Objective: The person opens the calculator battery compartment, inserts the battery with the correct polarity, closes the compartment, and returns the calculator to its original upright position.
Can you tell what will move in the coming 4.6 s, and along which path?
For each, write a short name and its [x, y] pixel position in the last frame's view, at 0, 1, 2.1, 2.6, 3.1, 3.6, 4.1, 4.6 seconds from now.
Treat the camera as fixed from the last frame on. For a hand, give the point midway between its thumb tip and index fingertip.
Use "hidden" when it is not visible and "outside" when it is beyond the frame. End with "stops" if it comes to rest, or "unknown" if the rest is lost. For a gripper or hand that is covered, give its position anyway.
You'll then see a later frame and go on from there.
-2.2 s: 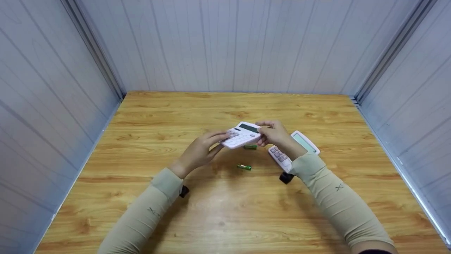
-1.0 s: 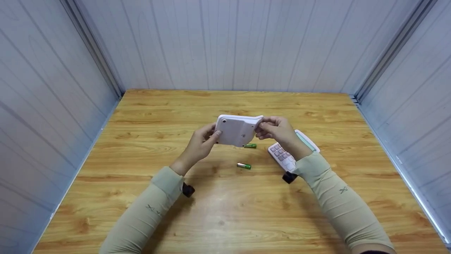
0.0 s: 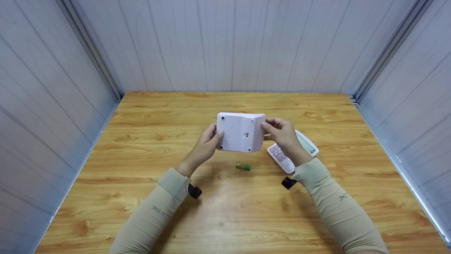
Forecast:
small pale pink battery cover: [250, 134] [255, 136] [257, 137] stops
right hand: [259, 122] [260, 123] [256, 126] [257, 127] [255, 127] [255, 133] stops

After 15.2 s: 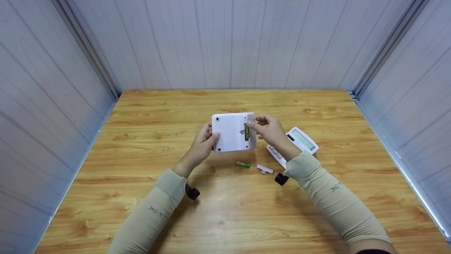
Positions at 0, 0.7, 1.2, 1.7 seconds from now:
right hand: [248, 120] [247, 125] [248, 125] [252, 131]

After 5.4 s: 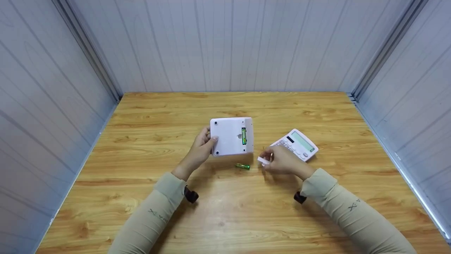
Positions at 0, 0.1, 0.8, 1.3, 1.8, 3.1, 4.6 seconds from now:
small pale pink battery cover: [264, 162] [264, 159] [260, 145] [253, 141] [250, 138] stops
right hand: [261, 163] [261, 160] [256, 145] [251, 140] [247, 138] [247, 136] [249, 131]

